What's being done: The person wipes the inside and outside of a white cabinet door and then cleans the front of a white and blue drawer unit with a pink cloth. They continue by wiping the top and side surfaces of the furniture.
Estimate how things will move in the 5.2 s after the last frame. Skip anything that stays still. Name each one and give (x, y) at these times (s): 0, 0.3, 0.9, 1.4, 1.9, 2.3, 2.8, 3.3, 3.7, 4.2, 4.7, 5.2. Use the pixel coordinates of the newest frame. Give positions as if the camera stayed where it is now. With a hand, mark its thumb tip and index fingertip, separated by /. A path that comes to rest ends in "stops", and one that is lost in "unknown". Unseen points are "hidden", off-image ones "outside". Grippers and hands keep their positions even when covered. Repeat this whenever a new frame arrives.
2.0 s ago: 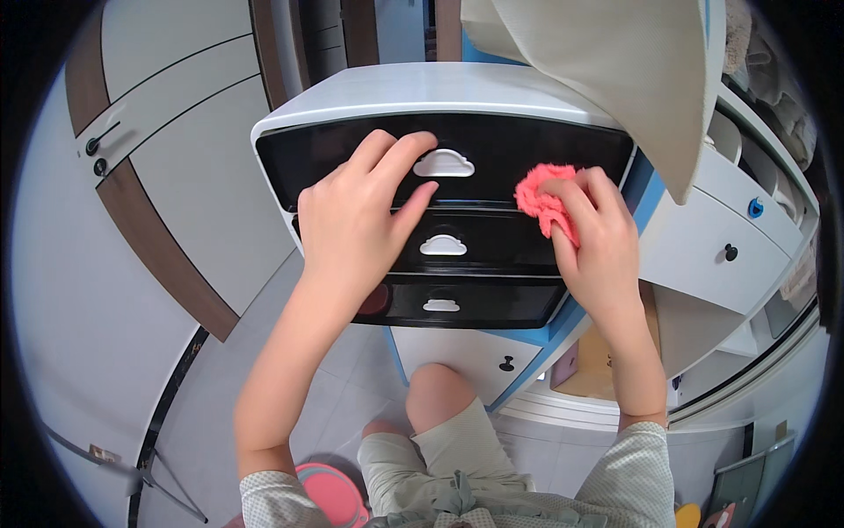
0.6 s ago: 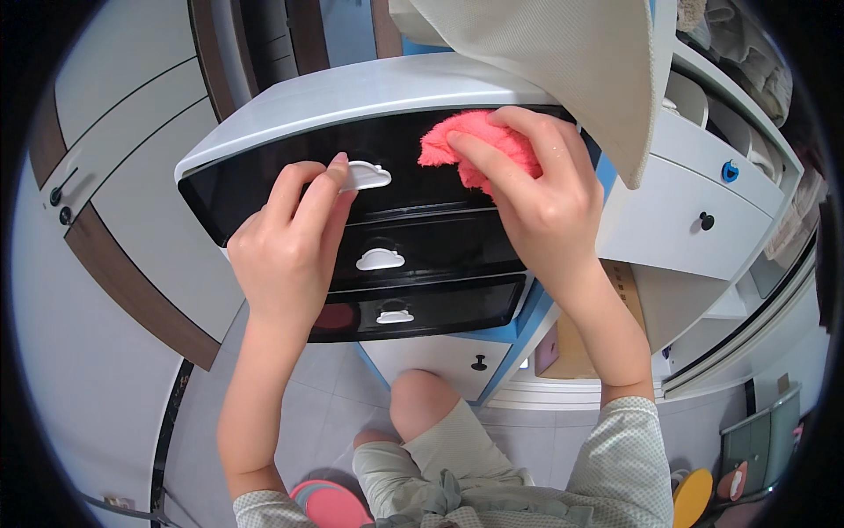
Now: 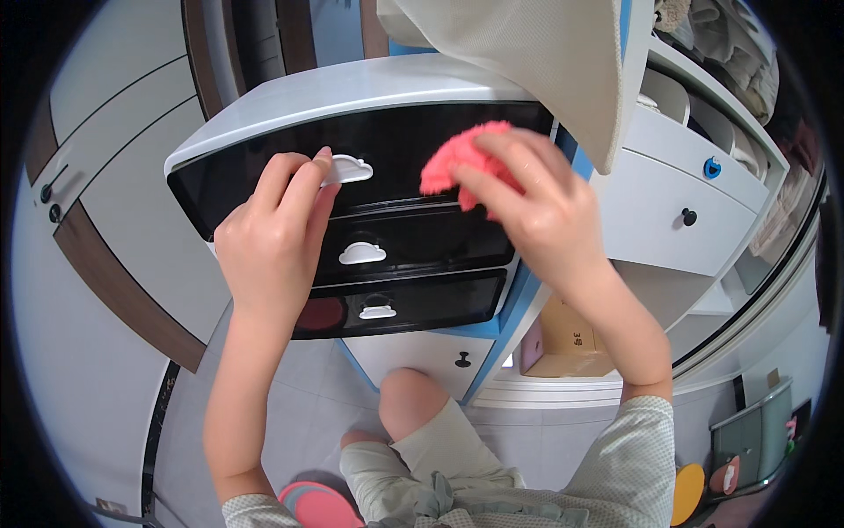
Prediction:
pink cleaning cloth: (467, 161) (490, 159) (430, 198) (381, 202) (354, 209) (295, 221) (248, 228) (251, 245) (267, 251) (261, 256) (254, 257) (292, 266)
left hand: (328, 184)/(323, 169) (328, 185)/(321, 173) (326, 183)/(325, 161) (247, 202)/(237, 170) (203, 262)/(204, 247) (210, 261)/(204, 244) (233, 271)/(213, 239) (240, 271)/(218, 239) (240, 267)/(221, 237) (222, 260)/(221, 237) (225, 261)/(221, 238) (238, 258)/(223, 235)
right hand: (496, 192)/(463, 164) (522, 185)/(501, 150) (444, 223)/(431, 194) (390, 232)/(366, 203) (352, 241)/(340, 213) (287, 250)/(278, 224) (233, 251)/(226, 236) (266, 274)/(251, 265) (271, 275)/(254, 259) (264, 273)/(250, 260) (261, 287)/(249, 279) (290, 295)/(275, 284)

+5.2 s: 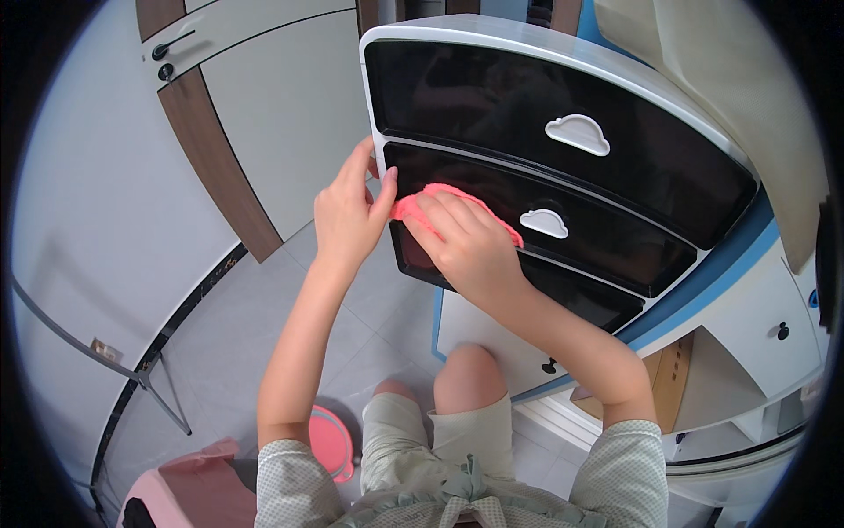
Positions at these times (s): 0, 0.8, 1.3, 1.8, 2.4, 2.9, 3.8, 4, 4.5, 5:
pink cleaning cloth: (448, 205) (552, 252) (600, 262) (556, 216) (505, 196) (508, 195) (592, 264) (588, 248) (617, 257) (620, 284)
left hand: (390, 172)/(381, 142) (501, 233)/(528, 203) (508, 225)/(537, 211) (522, 263)/(535, 226) (520, 291)/(517, 251) (504, 289)/(511, 274) (501, 289)/(536, 239) (503, 288)/(536, 235) (511, 289)/(539, 232) (466, 258)/(484, 215)
right hand: (432, 233)/(422, 215) (519, 274)/(509, 252) (601, 282)/(599, 265) (550, 251)/(545, 214) (508, 234)/(503, 218) (489, 232)/(495, 232) (578, 287)/(585, 271) (589, 267)/(596, 250) (616, 280)/(623, 261) (616, 312)/(619, 282)

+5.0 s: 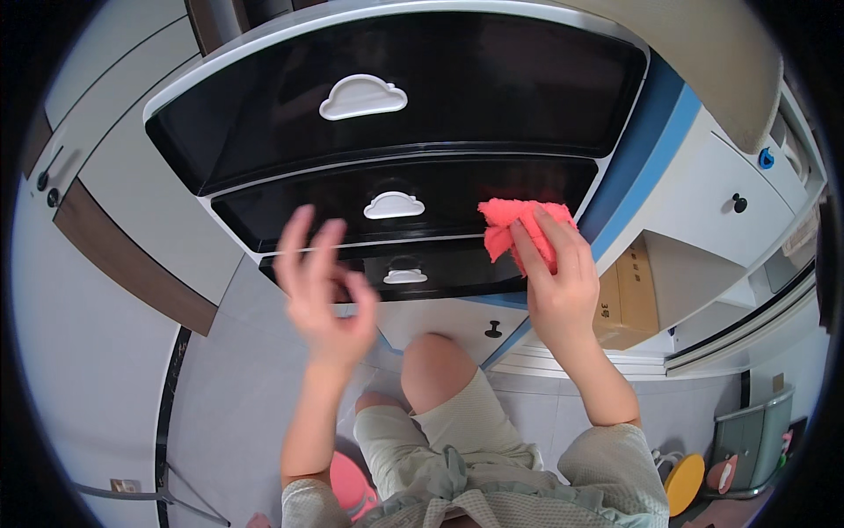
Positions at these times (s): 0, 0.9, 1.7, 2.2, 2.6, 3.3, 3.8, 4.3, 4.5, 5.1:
pink cleaning cloth: (522, 227) (345, 241) (315, 269) (310, 264) (322, 285) (369, 261) (324, 270) (344, 288) (375, 287) (477, 277)
left hand: (339, 273)/(329, 225) (280, 285)/(260, 256) (283, 284)/(263, 256) (274, 285)/(261, 255) (279, 285)/(260, 257) (282, 286)/(261, 256) (281, 286)/(260, 255) (299, 300)/(249, 264) (311, 308)/(271, 281) (401, 295)/(391, 272)
right hand: (531, 258)/(519, 227) (363, 269)/(337, 244) (326, 301)/(302, 285) (322, 304)/(297, 277) (331, 323)/(313, 297) (385, 322)/(362, 276) (332, 326)/(315, 287) (363, 330)/(342, 301) (391, 327)/(371, 299) (454, 318)/(461, 282)

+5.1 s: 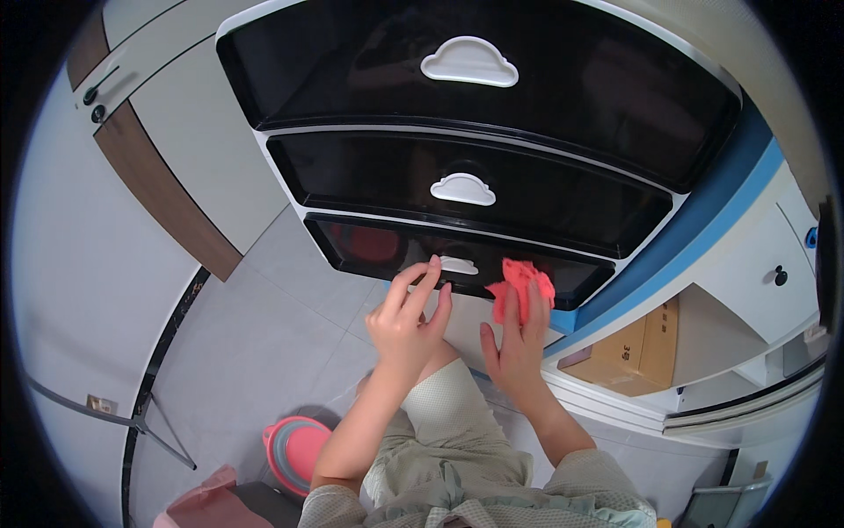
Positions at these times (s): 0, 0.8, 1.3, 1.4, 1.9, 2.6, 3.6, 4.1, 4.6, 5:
pink cleaning cloth: (522, 288) (567, 287) (549, 303) (550, 295) (510, 296) (450, 285) (433, 253) (432, 254) (392, 237) (394, 239)
left hand: (443, 287)/(440, 262) (431, 294)/(437, 263) (432, 301)/(442, 263) (432, 301)/(442, 263) (435, 310)/(441, 263) (334, 274)/(311, 246) (366, 219)/(349, 201) (368, 279)/(359, 256) (378, 275)/(369, 241) (378, 268)/(370, 234)
right hand: (488, 324)/(505, 289) (516, 309)/(557, 276) (503, 329)/(546, 293) (504, 323)/(550, 286) (474, 330)/(487, 299) (440, 322)/(432, 292) (421, 296)/(424, 258) (431, 294)/(416, 258) (395, 270)/(383, 247) (390, 260)/(376, 243)

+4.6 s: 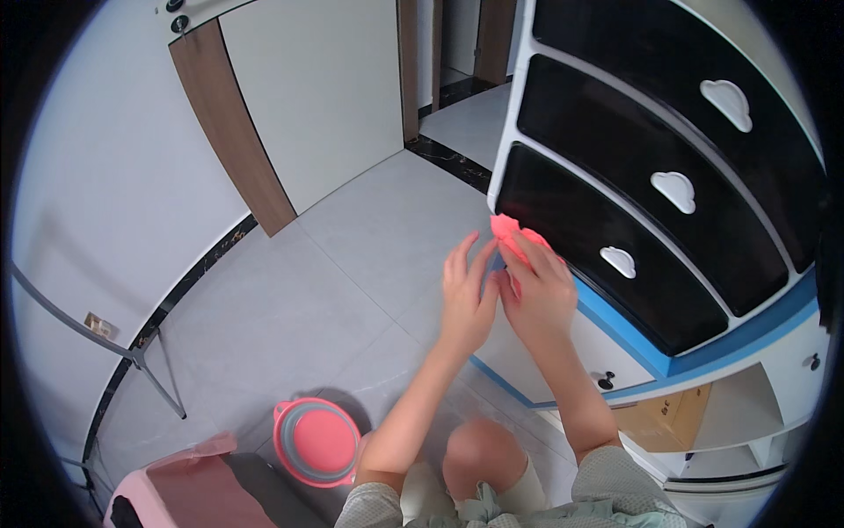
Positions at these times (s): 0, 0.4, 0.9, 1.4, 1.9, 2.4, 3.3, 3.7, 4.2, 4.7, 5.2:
pink cleaning cloth: (520, 240) (524, 243) (527, 255) (389, 344) hidden hidden outside outside outside (640, 61) (671, 110)
left hand: (491, 277)/(491, 238) (492, 269)/(494, 230) (487, 282)/(498, 245) (370, 345)/(373, 319) unknown
right hand: (511, 276)/(509, 249) (511, 265)/(505, 242) (531, 286)/(515, 265) (411, 341)/(374, 265) unknown

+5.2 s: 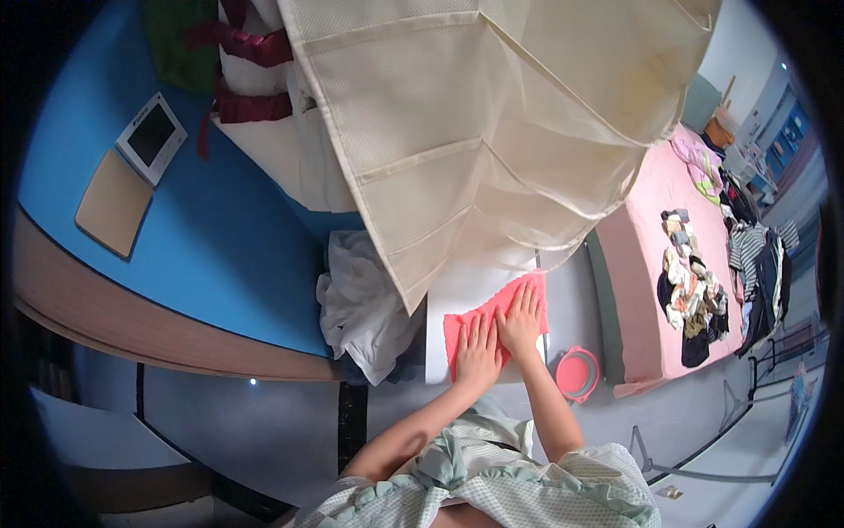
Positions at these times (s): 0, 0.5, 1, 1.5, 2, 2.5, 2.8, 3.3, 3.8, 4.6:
pink cleaning cloth: (496, 325) (491, 292) (450, 299) (450, 316) (468, 358) (470, 343) (466, 309) (496, 293) (504, 341) (497, 332)
left hand: (498, 350)/(492, 319) (503, 321)/(484, 293) (480, 332)/(448, 310) (466, 357)/(438, 328) (470, 406)/(454, 374) (471, 391)/(457, 360) (467, 346)/(453, 318) (494, 326)/(485, 297) (494, 381)/(498, 348) (492, 378)/(483, 344)
right hand: (498, 308)/(526, 285) (485, 282)/(490, 253) (438, 301)/(428, 275) (433, 316)/(428, 289) (455, 362)/(459, 333) (455, 347)/(458, 316) (451, 305)/(454, 275) (489, 284)/(499, 258) (506, 340)/(520, 314) (484, 332)/(498, 298)

